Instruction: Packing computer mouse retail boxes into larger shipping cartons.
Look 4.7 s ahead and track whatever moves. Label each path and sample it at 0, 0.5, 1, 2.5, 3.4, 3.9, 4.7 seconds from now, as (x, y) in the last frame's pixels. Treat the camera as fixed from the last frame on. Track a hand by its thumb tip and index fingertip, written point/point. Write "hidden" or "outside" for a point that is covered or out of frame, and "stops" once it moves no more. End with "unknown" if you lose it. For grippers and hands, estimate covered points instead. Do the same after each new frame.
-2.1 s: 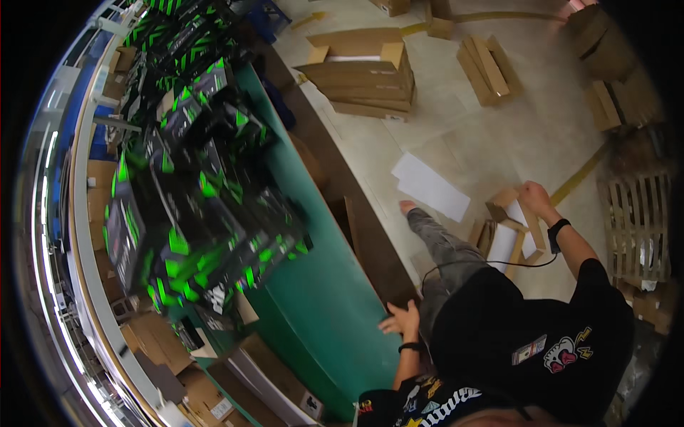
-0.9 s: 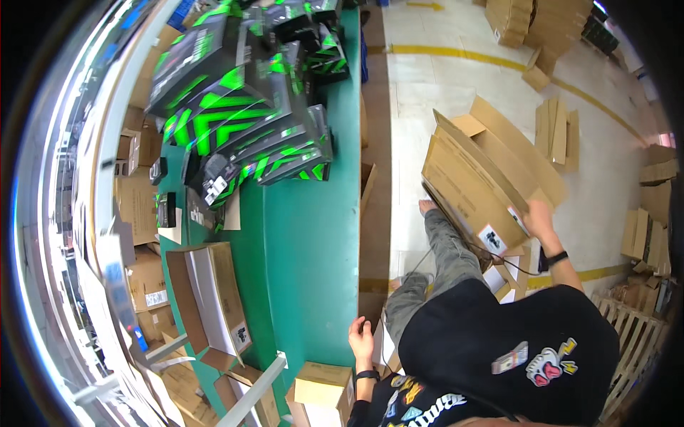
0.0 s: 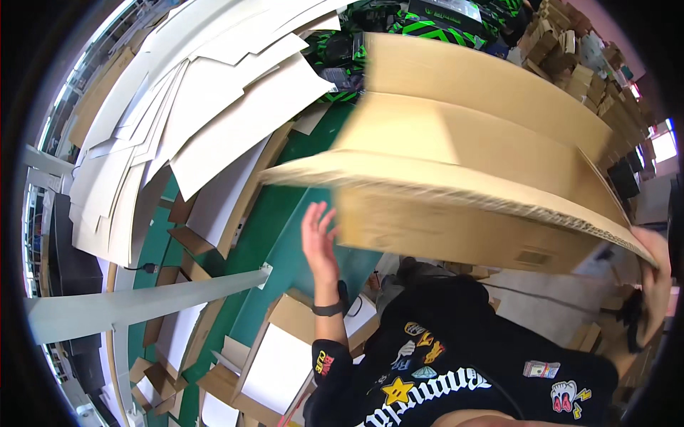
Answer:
long brown shipping carton: (470, 176) (356, 236) (353, 220) (364, 208) (363, 196) stops
black and green mouse boxes: hidden hidden hidden hidden hidden (345, 107) (404, 265)
left hand: (317, 233)/(317, 213) (331, 273)/(331, 265) (301, 277)/(289, 272) (308, 265)/(303, 274) (295, 103)/(288, 109) (283, 143)/(292, 131) (353, 227)/(371, 221)
right hand: (640, 255)/(638, 235) (421, 230)/(417, 222) (419, 172)/(420, 155) (407, 210)/(407, 209) (350, 109)/(359, 112) (364, 91)/(362, 50) (428, 224)/(358, 213)

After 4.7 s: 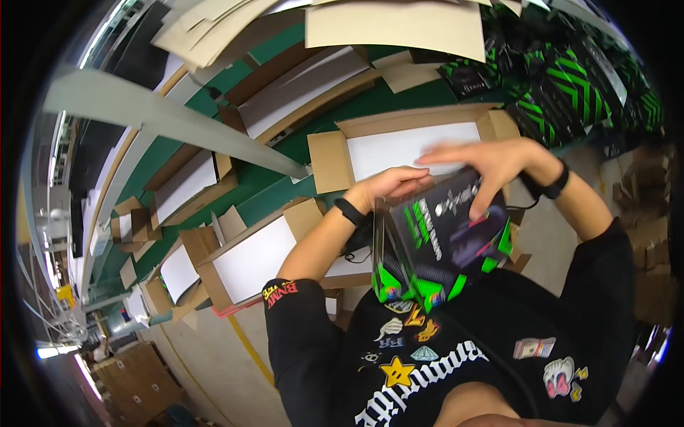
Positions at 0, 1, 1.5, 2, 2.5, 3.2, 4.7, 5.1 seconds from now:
long brown shipping carton: (415, 155) (417, 185) (415, 166) stops
black and green mouse boxes: (440, 237) (368, 183) (364, 183) (364, 183) (364, 183) (368, 171) (366, 184) (366, 184)
black and green mouse boxes: hidden hidden (470, 77) (460, 99) (451, 90) (490, 136) (418, 142) (418, 142)
left hand: (417, 177)/(434, 184) (360, 226)/(356, 229) (437, 84)/(424, 74) (415, 71)/(407, 73) (376, 58)/(370, 60) (409, 149)/(389, 138) (451, 28)/(447, 26) (447, 41)/(443, 40)
right hand: (484, 216)/(431, 166) (378, 195)/(392, 190) (471, 89)/(468, 90) (468, 94)/(464, 94) (455, 78)/(453, 78) (513, 129)/(491, 122) (474, 62)/(487, 69) (481, 48)/(492, 56)

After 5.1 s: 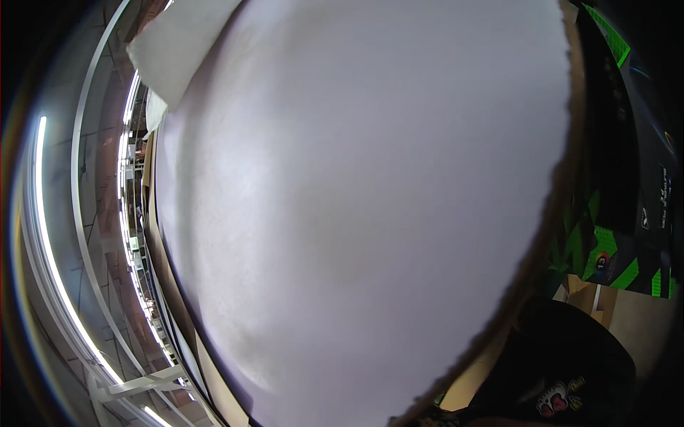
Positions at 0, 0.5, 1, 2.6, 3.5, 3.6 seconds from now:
long brown shipping carton: (470, 379) (470, 379) (458, 356) (465, 350) (441, 396) (439, 396)
black and green mouse boxes: hidden (439, 252) (462, 318) (469, 312) hidden hidden
white and tan cardboard sheet: hidden hidden hidden (393, 256) (444, 363) (442, 364)
left hand: (379, 180)/(374, 171) (388, 270)/(383, 249) (490, 361)/(471, 354) (388, 294)/(377, 279) (416, 374)/(406, 368) (417, 375)/(404, 370)
right hand: (415, 179)/(435, 158) (442, 257)/(449, 208) (488, 325)/(480, 278) (480, 321)/(488, 311) (483, 314)/(473, 294) (478, 304)/(467, 283)

